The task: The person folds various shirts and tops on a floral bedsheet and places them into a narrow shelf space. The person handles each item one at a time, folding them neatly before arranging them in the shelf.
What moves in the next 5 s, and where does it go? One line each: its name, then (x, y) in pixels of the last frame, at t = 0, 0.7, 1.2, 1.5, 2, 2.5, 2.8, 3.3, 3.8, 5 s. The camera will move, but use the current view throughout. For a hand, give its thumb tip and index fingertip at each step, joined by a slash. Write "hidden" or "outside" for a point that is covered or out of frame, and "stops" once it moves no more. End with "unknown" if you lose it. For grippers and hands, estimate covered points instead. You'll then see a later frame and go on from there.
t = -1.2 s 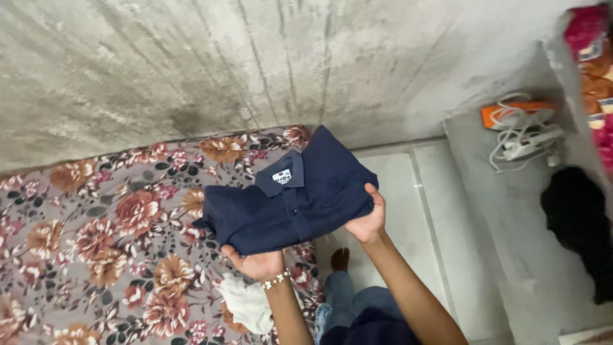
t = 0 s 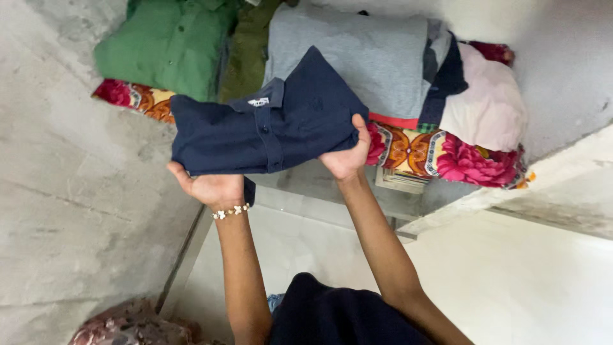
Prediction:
navy blue collared shirt: (268, 129) outside outside outside (397, 14) (386, 46) (381, 50) (382, 49) (373, 60) (373, 52)
left hand: (168, 165)/(190, 126) outside outside outside outside (346, 49)/(337, 35) (340, 54)/(315, 50) (329, 57)/(306, 56) outside/(322, 2) (351, 52)/(327, 22)
right hand: (355, 118)/(331, 99) (512, 21)/outside (589, 2)/outside (559, 1)/outside (468, 35)/(455, 17) (451, 68)/(449, 61) (434, 73)/(446, 67) (432, 68)/(454, 70) (442, 17)/(448, 22) (390, 75)/(420, 52)

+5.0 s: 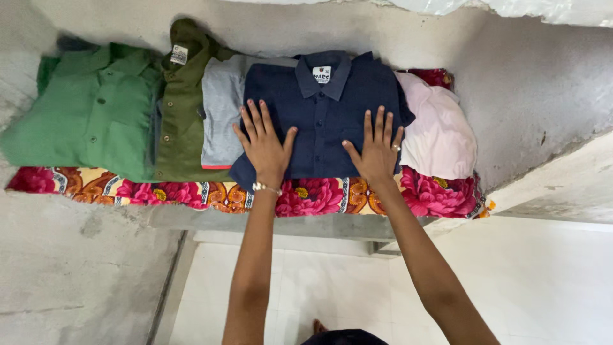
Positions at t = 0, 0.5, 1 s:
left hand: (296, 128)/(260, 103) (301, 163)/(258, 142) (299, 181)/(261, 155)
right hand: (344, 141)/(371, 111) (343, 170)/(368, 141) (350, 176)/(373, 143)

